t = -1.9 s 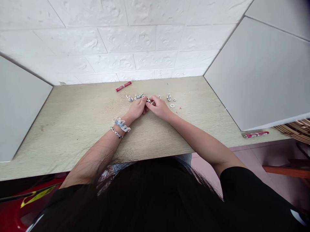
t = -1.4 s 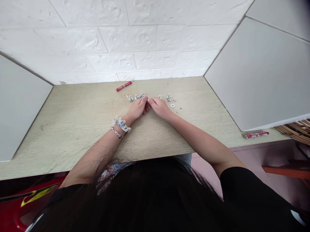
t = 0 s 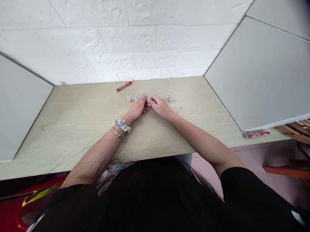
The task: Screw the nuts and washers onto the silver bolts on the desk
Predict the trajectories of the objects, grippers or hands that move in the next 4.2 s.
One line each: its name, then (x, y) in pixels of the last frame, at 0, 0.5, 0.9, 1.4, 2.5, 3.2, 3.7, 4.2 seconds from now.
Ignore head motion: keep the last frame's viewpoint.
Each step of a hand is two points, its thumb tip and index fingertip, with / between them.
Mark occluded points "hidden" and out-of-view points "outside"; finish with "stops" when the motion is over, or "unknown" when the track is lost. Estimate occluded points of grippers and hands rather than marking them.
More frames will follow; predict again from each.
left hand: (146, 94)/(147, 106) (146, 94)/(147, 107) (147, 92)/(146, 106) (147, 93)/(147, 106) (149, 96)/(151, 100) (151, 98)/(154, 99) (150, 97)/(152, 97) (151, 98)/(154, 97)
right hand: (147, 101)/(150, 104) (149, 96)/(151, 107) (147, 104)/(149, 100) (148, 97)/(150, 106) (151, 89)/(151, 103) (153, 90)/(151, 105) (149, 94)/(151, 99) (152, 91)/(153, 104)

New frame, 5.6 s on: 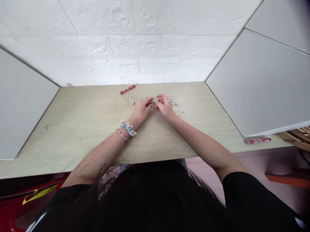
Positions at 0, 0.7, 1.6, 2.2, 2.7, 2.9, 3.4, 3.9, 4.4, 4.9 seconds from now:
right hand: (153, 100)/(157, 98) (154, 97)/(155, 103) (154, 95)/(155, 99) (153, 95)/(154, 103) (157, 92)/(158, 106) (155, 94)/(156, 104) (158, 91)/(157, 104) (153, 97)/(157, 101) (158, 91)/(156, 104) (155, 100)/(156, 101)

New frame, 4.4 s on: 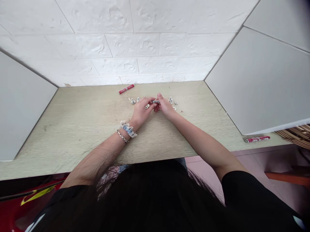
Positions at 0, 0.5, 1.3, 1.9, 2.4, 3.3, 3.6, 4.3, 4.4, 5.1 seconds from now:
silver hex nut: (157, 101) (155, 101) (157, 158) hidden hidden hidden hidden hidden hidden hidden
left hand: (154, 104)/(155, 100) (153, 103)/(153, 98) (151, 101)/(149, 97) (151, 100)/(149, 97) (152, 103)/(151, 99) (150, 101)/(150, 99) (149, 99)/(149, 98) (156, 107)/(156, 102) (156, 107)/(155, 102) (155, 106)/(154, 104)
right hand: (156, 90)/(155, 103) (154, 100)/(155, 100) (152, 107)/(149, 105) unknown

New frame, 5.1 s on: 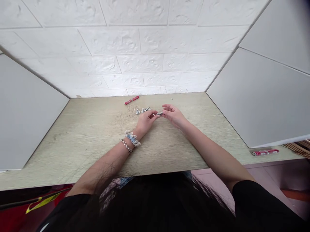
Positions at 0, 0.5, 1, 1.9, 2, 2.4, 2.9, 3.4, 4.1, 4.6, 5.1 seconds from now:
silver bolt with nut and washer: hidden hidden hidden hidden hidden hidden (151, 111) (151, 111) (153, 109) (154, 111) (156, 114)
left hand: (159, 116)/(159, 115) (160, 117)/(159, 115) (160, 117)/(159, 114) (143, 109)/(143, 107) (145, 110)/(144, 108) (148, 113)/(150, 110) (147, 111)/(148, 110) (147, 112)/(149, 112) (150, 114)/(153, 112) (154, 114)/(155, 108) (156, 116)/(157, 112)
right hand: (162, 112)/(161, 108) (165, 116)/(161, 115) (162, 113)/(161, 114) (169, 109)/(168, 106) (168, 110)/(166, 104) (148, 119)/(152, 109) (162, 109)/(160, 109) (181, 104)/(177, 103) (154, 110)/(152, 111) (156, 111)/(154, 114) (157, 109)/(155, 116)

